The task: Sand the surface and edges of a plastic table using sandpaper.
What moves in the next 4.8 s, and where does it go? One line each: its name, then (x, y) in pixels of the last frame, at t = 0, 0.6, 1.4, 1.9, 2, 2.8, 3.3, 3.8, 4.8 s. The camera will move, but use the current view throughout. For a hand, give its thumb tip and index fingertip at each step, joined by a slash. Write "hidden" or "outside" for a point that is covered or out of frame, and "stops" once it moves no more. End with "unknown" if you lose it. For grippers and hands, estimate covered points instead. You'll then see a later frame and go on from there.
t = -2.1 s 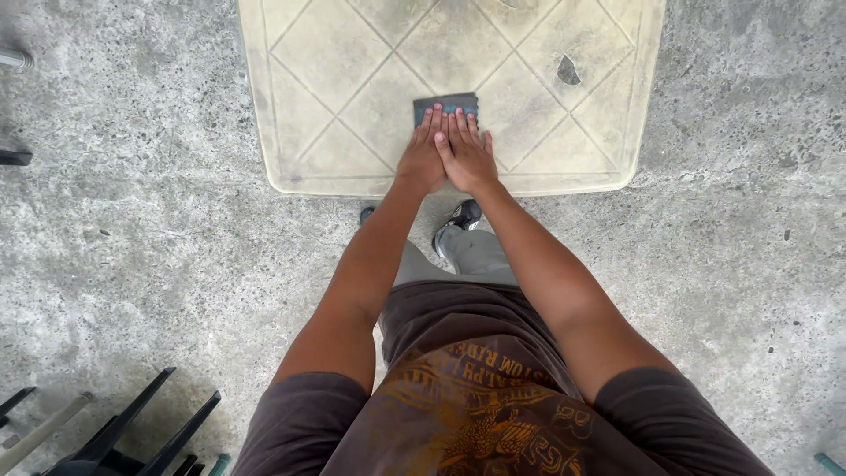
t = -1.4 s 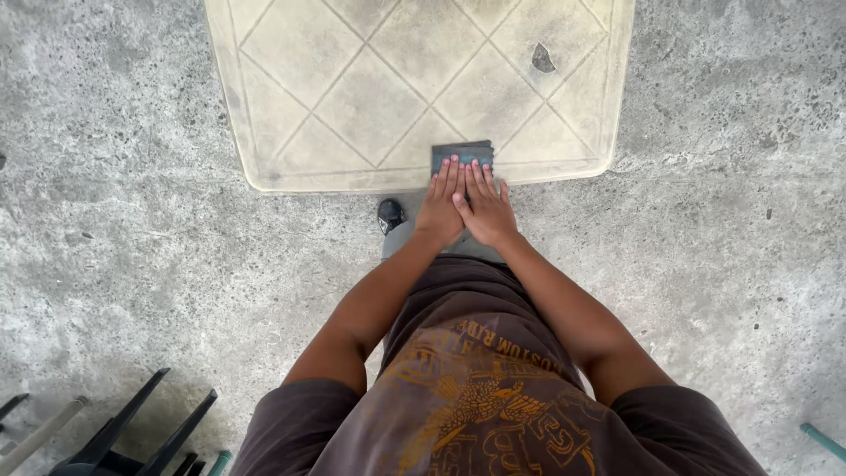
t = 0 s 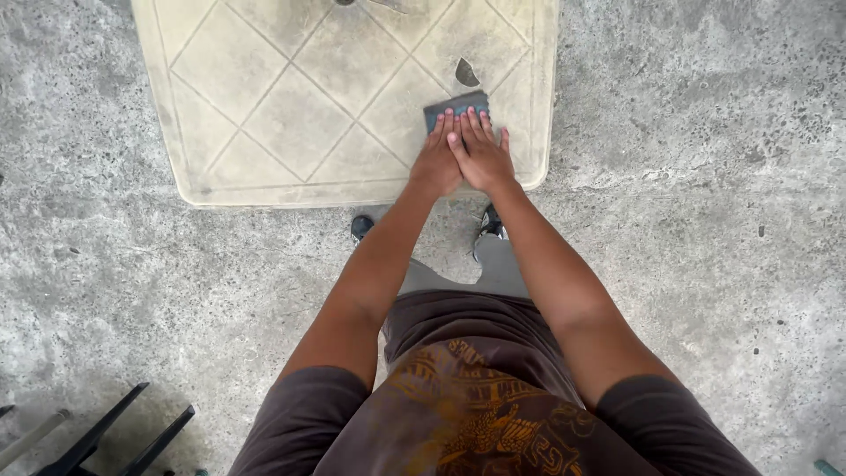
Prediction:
folded dark gray-blue sandpaper: (457, 115) (500, 164) (542, 115) (508, 62) (498, 60) (559, 27) (583, 16) (570, 23) (514, 30)
left hand: (463, 152)/(459, 116) (500, 200)/(499, 164) (553, 151)/(538, 115) (524, 96)/(504, 68) (516, 93)/(494, 67) (593, 37)/(557, 35) (614, 58)/(575, 74) (542, 95)/(507, 105) (475, 62)/(444, 69)
right hand: (450, 138)/(465, 114) (494, 191)/(505, 168) (544, 140)/(543, 115) (519, 92)/(512, 61) (514, 87)/(501, 57) (602, 33)/(562, 22) (613, 32)/(579, 35) (571, 49)/(540, 33) (515, 53)/(484, 41)

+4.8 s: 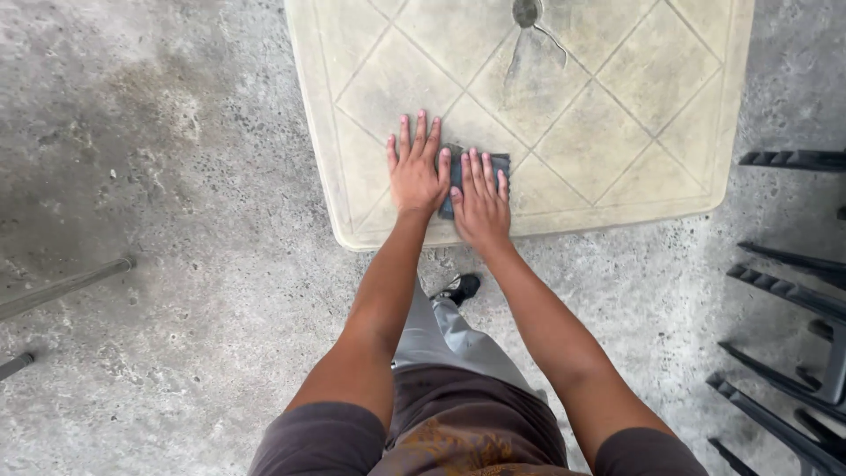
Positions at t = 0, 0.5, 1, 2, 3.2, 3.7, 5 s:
folded dark gray-blue sandpaper: (476, 184) (483, 222) (490, 192) (499, 122) (532, 220) (541, 107) (575, 116)
left hand: (445, 145)/(438, 111) (443, 150)/(436, 118) (440, 149)/(433, 117) (444, 148)/(435, 115) (507, 148)/(511, 126) (532, 160)/(525, 122) (536, 157)/(522, 121)
right hand: (455, 188)/(466, 154) (460, 226)/(476, 191) (468, 197)/(485, 162) (474, 122)/(492, 86) (506, 220)/(518, 189) (518, 108)/(534, 70) (555, 118)/(575, 82)

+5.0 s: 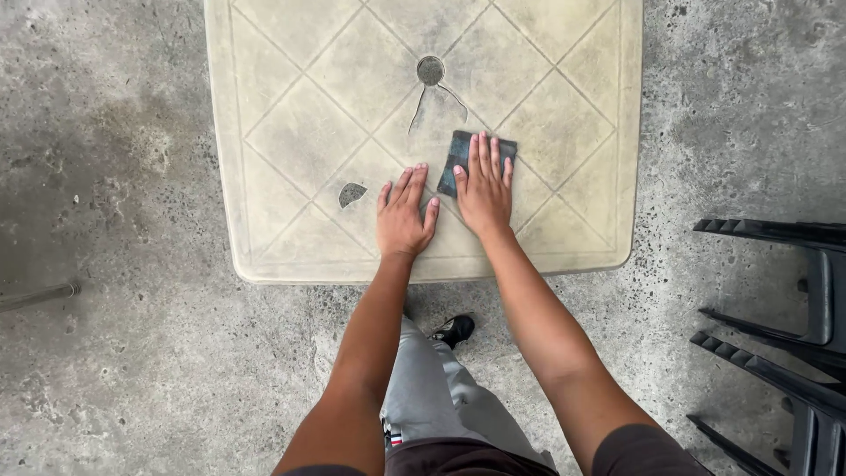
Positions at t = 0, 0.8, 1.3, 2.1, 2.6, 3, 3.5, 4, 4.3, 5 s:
folded dark gray-blue sandpaper: (477, 167) (504, 261) (525, 232) (574, 243) (619, 260) (632, 123) (618, 225) (522, 171) (521, 169) (616, 141)
left hand: (436, 202)/(423, 167) (447, 200)/(433, 166) (446, 199)/(433, 165) (451, 196)/(435, 166) (567, 208)/(535, 185) (573, 200)/(538, 182) (577, 203)/(536, 183) (577, 203)/(527, 190) (576, 202)/(524, 198) (596, 160)/(554, 183)
right hand: (457, 167)/(476, 135) (484, 261)/(498, 230) (507, 232)/(523, 202) (559, 245)/(563, 212) (602, 265)/(604, 229) (619, 128)/(624, 95) (606, 235)/(593, 203) (520, 187)/(496, 165) (522, 192)/(498, 170) (616, 160)/(584, 153)

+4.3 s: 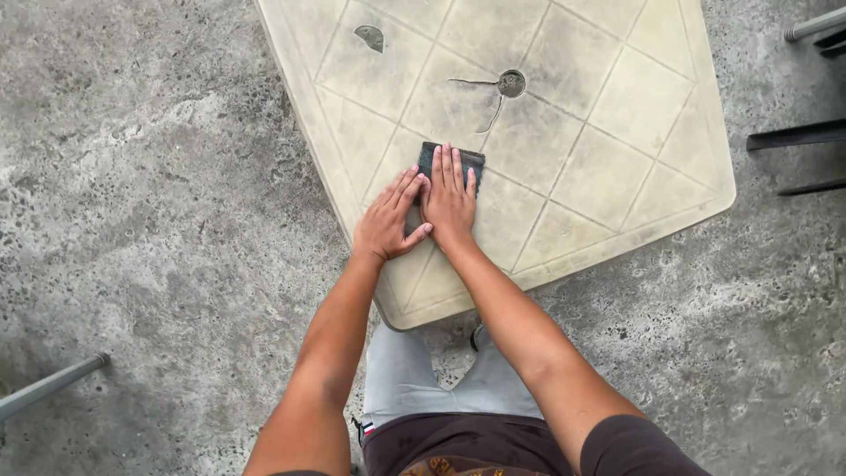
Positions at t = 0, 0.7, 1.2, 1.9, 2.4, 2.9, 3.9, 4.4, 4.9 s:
folded dark gray-blue sandpaper: (449, 175) (501, 251) (519, 264) (545, 272) (543, 227) (552, 157) (619, 203) (606, 143) (612, 156)
left hand: (434, 227)/(422, 175) (479, 232)/(446, 204) (486, 231)/(451, 201) (486, 229)/(453, 201) (485, 230)/(455, 201) (482, 233)/(452, 205) (591, 193)/(558, 167) stops
right hand: (428, 184)/(442, 152) (485, 259)/(482, 227) (503, 275)/(504, 243) (527, 282)/(527, 250) (529, 236)/(531, 203) (535, 163)/(539, 129) (602, 219)/(604, 186) (590, 157)/(594, 123) (594, 164)/(602, 130)

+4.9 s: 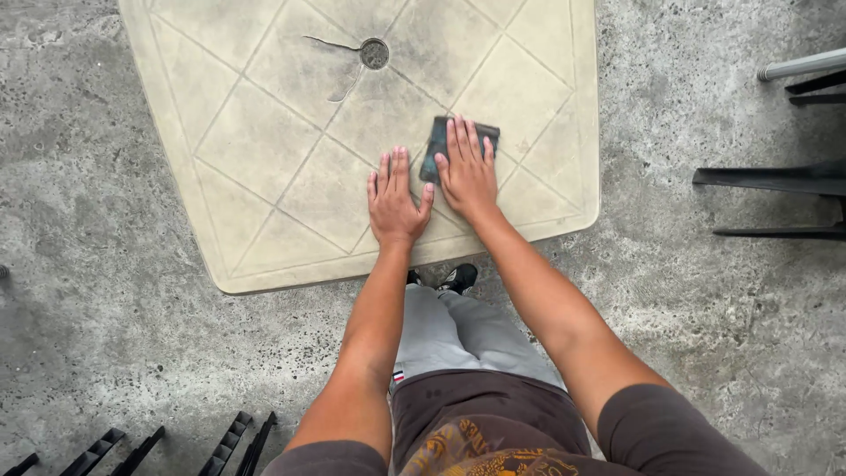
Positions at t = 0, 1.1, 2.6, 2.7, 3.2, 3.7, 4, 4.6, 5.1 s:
folded dark gray-blue sandpaper: (459, 151) (523, 237) (570, 187) (548, 151) (525, 112) (532, 117) (595, 105) (648, 69) (628, 83)
left hand: (430, 185)/(401, 148) (428, 171)/(403, 151) (546, 175)/(517, 145) (548, 178)/(518, 149) (545, 179)/(508, 153) (556, 170)/(517, 150) (609, 129)/(570, 131) (656, 100)/(613, 95) (601, 111)/(565, 135)
right hand: (438, 156)/(453, 121) (507, 251)/(510, 217) (560, 205)/(550, 174) (541, 165)/(527, 133) (515, 135)/(499, 99) (533, 141)/(503, 114) (608, 128)/(569, 117) (684, 75)/(638, 83) (691, 62)/(641, 68)

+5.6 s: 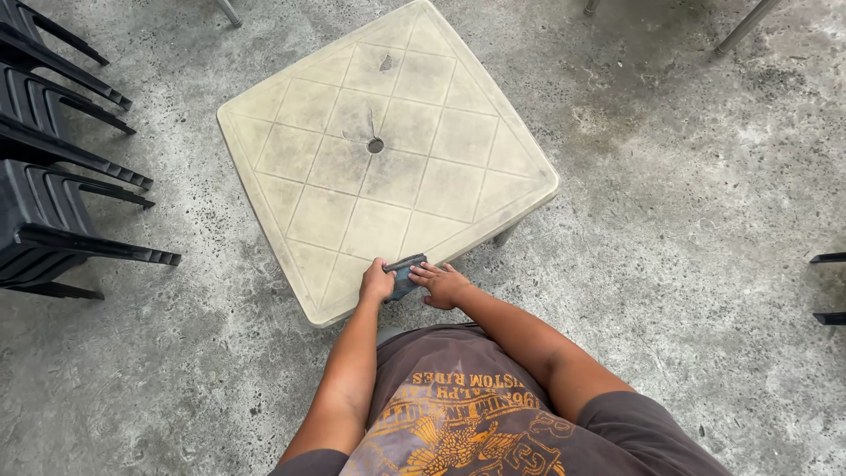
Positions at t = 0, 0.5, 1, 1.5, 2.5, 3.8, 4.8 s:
folded dark gray-blue sandpaper: (404, 276) (409, 257) (374, 268) (358, 226) (456, 165) (528, 140) (424, 207)
left hand: (394, 272)/(385, 266) (396, 252)/(397, 245) (357, 247)/(363, 244) (350, 237)/(355, 229) (471, 170)/(460, 146) (551, 142)/(528, 123) (436, 226)/(425, 196)
right hand: (422, 303)/(409, 275) (412, 262)/(421, 224) (387, 257)/(390, 249) (391, 259)/(398, 261) (501, 216)/(504, 221) (560, 151)/(559, 156) (432, 212)/(435, 212)

